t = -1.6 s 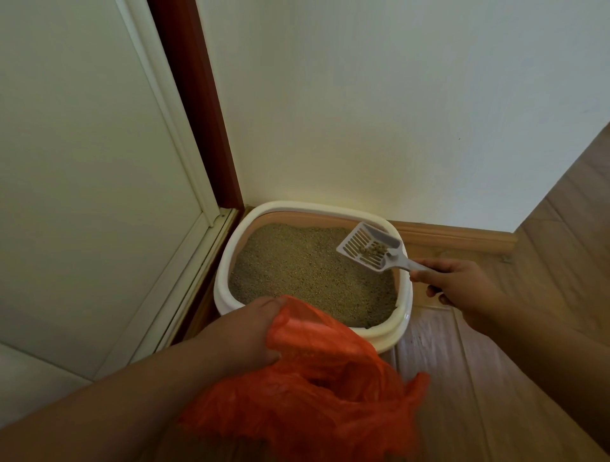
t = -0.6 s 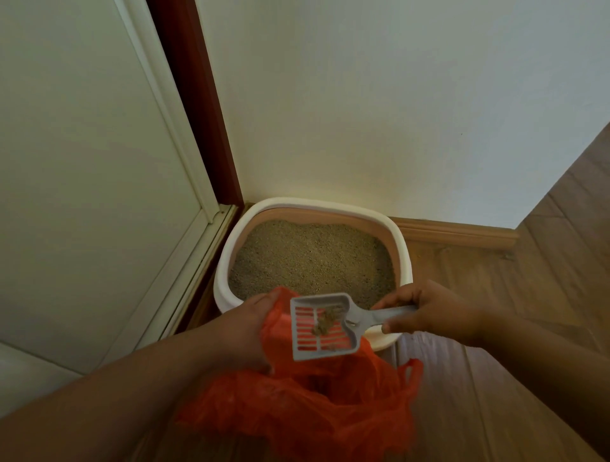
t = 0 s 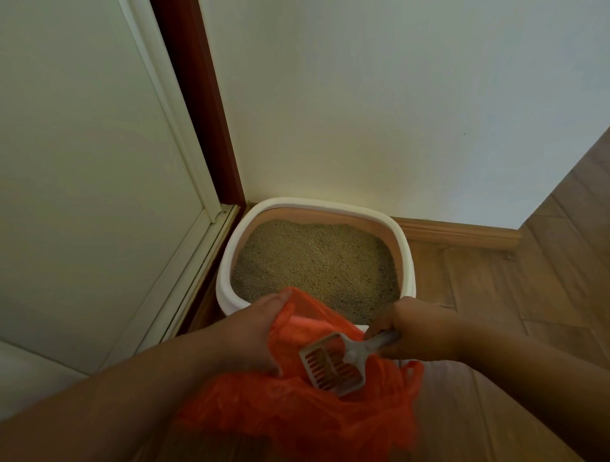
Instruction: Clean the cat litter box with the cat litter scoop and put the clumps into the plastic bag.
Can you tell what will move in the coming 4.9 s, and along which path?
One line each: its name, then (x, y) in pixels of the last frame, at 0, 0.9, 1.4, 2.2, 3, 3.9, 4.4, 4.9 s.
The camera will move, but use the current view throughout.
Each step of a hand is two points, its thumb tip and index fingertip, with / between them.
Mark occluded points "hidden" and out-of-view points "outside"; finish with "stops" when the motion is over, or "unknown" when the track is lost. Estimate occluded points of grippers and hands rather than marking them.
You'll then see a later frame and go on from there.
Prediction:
grey slotted litter scoop: (342, 358) (337, 343) (343, 346) (365, 270) (373, 305) (370, 300) (335, 311) (282, 302)
red plastic bag: (303, 395) (307, 394) (304, 387) (310, 375) (306, 378) (308, 375) (305, 374) (290, 366)
left hand: (285, 372)/(291, 279) (284, 367)/(290, 280) (286, 364)/(290, 278) (283, 357)/(291, 291) (269, 364)/(279, 333) (265, 369)/(276, 338) (265, 365)/(275, 332) (252, 362)/(263, 333)
right hand: (380, 347)/(365, 342) (378, 335)/(369, 326) (380, 335)/(373, 328) (404, 283)/(399, 277) (393, 297)/(389, 289) (392, 296)/(387, 289) (353, 315)/(354, 312) (294, 307)/(295, 306)

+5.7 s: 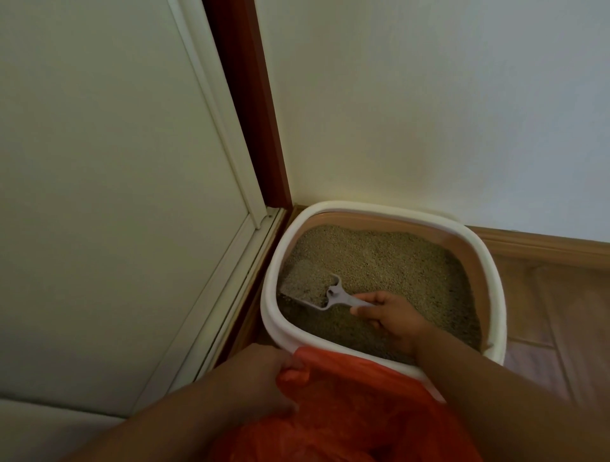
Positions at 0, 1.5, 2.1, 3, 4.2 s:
grey slotted litter scoop: (324, 291) (396, 320) (392, 334) (320, 292) (379, 283)
red plastic bag: (348, 412) (364, 435) (357, 428) (342, 402) (369, 428)
left hand: (300, 407)/(311, 367) (319, 412)/(329, 364) (316, 411)/(329, 364) (303, 404)/(316, 361) (333, 402)/(342, 345)
right hand: (355, 316)/(354, 305) (436, 340)/(437, 329) (425, 348)/(428, 343) (340, 308)/(343, 301) (414, 309)/(417, 299)

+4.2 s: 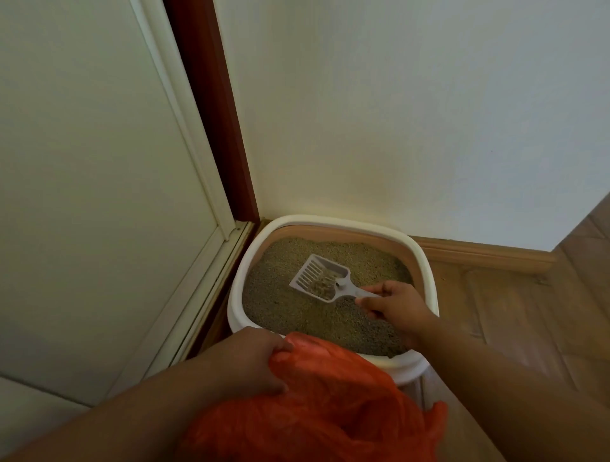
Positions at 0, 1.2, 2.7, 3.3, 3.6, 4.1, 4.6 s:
grey slotted litter scoop: (332, 283) (359, 288) (343, 368) (347, 362) (350, 353) (354, 350) (372, 288)
red plastic bag: (319, 405) (318, 408) (320, 422) (320, 417) (321, 406) (322, 407) (323, 401)
left hand: (289, 383)/(298, 336) (284, 388)/(298, 337) (287, 370)/(296, 286) (292, 361)/(297, 281) (295, 354)/(300, 284) (300, 350)/(307, 295) (287, 347)/(291, 299)
right hand: (360, 304)/(364, 296) (391, 309)/(393, 301) (383, 363)/(375, 352) (384, 353)/(380, 343) (389, 348)/(388, 335) (393, 344)/(391, 333) (407, 302)/(406, 288)

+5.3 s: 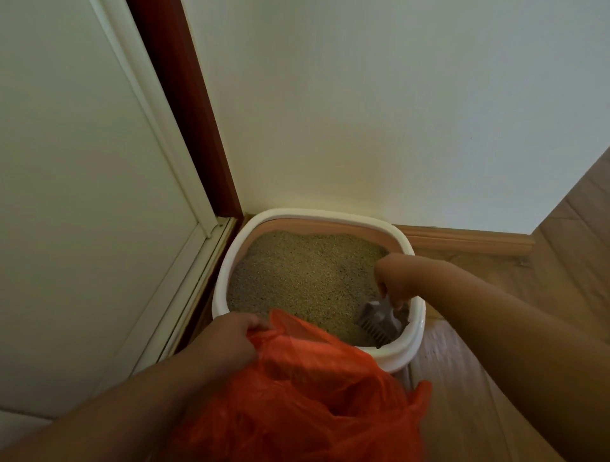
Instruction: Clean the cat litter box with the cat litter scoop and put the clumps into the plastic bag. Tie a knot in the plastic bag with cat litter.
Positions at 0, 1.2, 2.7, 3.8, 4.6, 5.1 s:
grey slotted litter scoop: (382, 317) (281, 317) (350, 281) (350, 369) (352, 307) (414, 330)
red plastic bag: (305, 395) (284, 386) (307, 401) (307, 418) (316, 397) (353, 368)
left hand: (261, 355)/(278, 330) (243, 371)/(254, 352) (263, 367)/(276, 306) (258, 386)/(275, 300) (282, 349)/(291, 285) (334, 289)/(355, 253)
right hand: (396, 307)/(390, 296) (298, 327)/(296, 320) (395, 301)/(390, 288) (385, 348)/(372, 341) (389, 325)/(380, 313) (394, 266)/(387, 279)

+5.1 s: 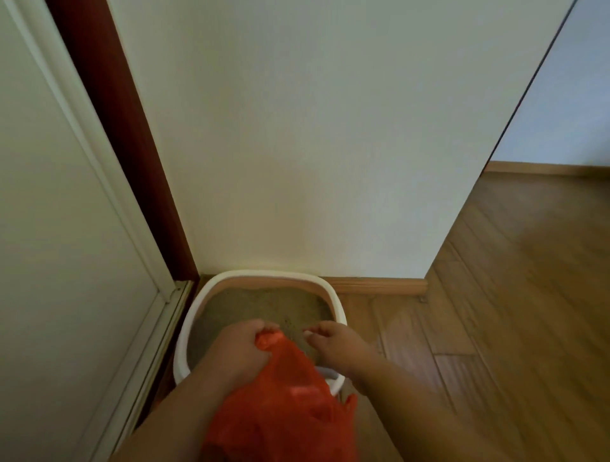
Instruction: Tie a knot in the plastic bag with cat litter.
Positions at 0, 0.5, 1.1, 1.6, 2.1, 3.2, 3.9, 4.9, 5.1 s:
red plastic bag: (281, 405) (287, 404) (278, 389) (272, 374) (259, 367) (263, 383) (278, 402) (287, 395) (288, 402)
left hand: (269, 353)/(283, 325) (266, 345)/(282, 322) (231, 316)/(247, 294) (207, 290)/(218, 286) (216, 338)/(240, 291) (242, 312)/(259, 324) (305, 318)/(314, 334) (275, 313)/(290, 297) (294, 321)/(286, 300)
right hand: (308, 331)/(305, 339) (303, 366)/(293, 352) (308, 359)/(314, 349) (327, 334)/(337, 337) (312, 314)/(314, 291) (300, 273)/(281, 308) (278, 315)/(260, 282) (281, 325)/(296, 309) (267, 353)/(283, 317)

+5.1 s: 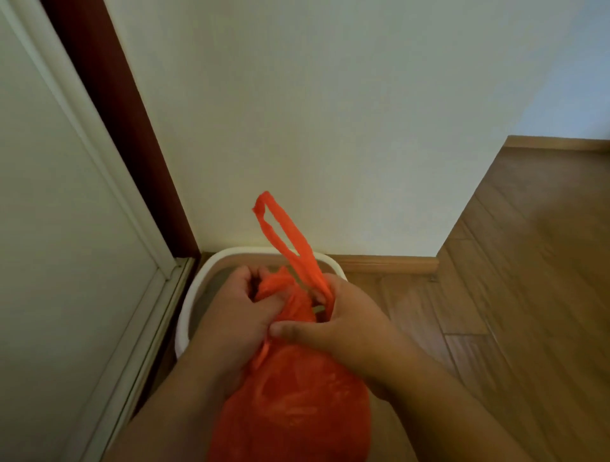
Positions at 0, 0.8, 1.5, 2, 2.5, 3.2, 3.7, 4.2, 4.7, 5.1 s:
red plastic bag: (294, 386) (285, 364) (277, 363) (286, 366) (280, 372) (279, 376) (277, 359) (279, 360) (258, 387) (251, 398)
left hand: (300, 296)/(291, 274) (265, 261)/(268, 281) (297, 282)/(268, 256) (311, 296)/(311, 267) (301, 289)/(303, 285) (294, 284)/(272, 286) (277, 290)/(279, 279) (260, 258)/(279, 269) (213, 275)/(218, 287) (231, 285)/(253, 281)
right hand: (270, 331)/(287, 293) (322, 265)/(324, 277) (282, 314)/(263, 280) (310, 252)/(286, 272) (296, 274)/(298, 277) (293, 299)/(293, 277) (285, 312)/(275, 286) (319, 248)/(305, 273) (349, 255)/(346, 276) (342, 248)/(333, 269)

